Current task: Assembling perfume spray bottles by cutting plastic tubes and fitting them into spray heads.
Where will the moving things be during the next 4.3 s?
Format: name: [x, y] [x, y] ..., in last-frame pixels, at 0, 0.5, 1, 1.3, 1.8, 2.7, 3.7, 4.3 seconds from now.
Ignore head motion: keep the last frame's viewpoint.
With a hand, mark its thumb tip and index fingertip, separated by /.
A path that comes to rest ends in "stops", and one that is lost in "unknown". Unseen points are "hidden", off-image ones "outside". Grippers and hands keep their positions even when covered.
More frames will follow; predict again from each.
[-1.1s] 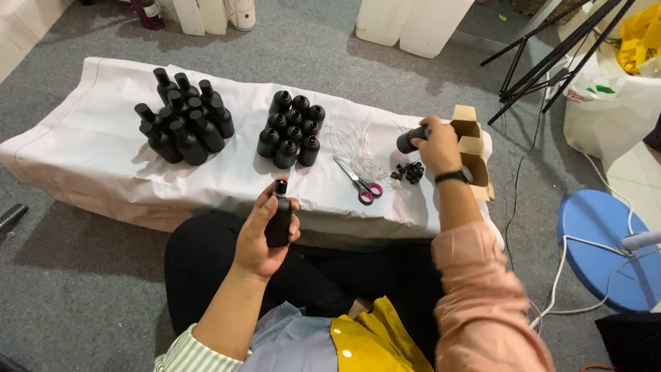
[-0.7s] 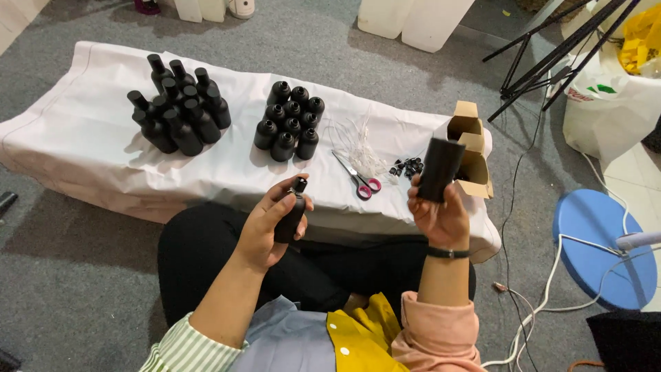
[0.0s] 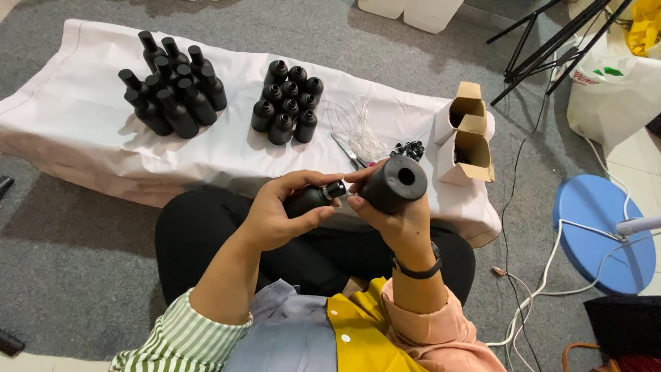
black spray bottle: [311, 199] [320, 208] [324, 210] [316, 200] [328, 205] [324, 221] [324, 236] [325, 221]
black cylindrical pressing tool: [393, 186] [390, 188] [389, 188] [383, 188] [382, 201] [378, 219] [357, 245] [354, 240]
left hand: [334, 208]/[334, 176] [342, 221]/[337, 191] [347, 220]/[344, 196] [341, 214]/[338, 188] [348, 222]/[343, 199] [346, 210]/[337, 178] [359, 208]/[370, 166] [374, 168]/[364, 167]
right hand: [347, 199]/[360, 179] [346, 205]/[358, 193] [351, 209]/[363, 189] [369, 202]/[379, 172] [381, 207]/[376, 180] [369, 232]/[372, 202] [341, 263]/[347, 226] [324, 257]/[335, 229]

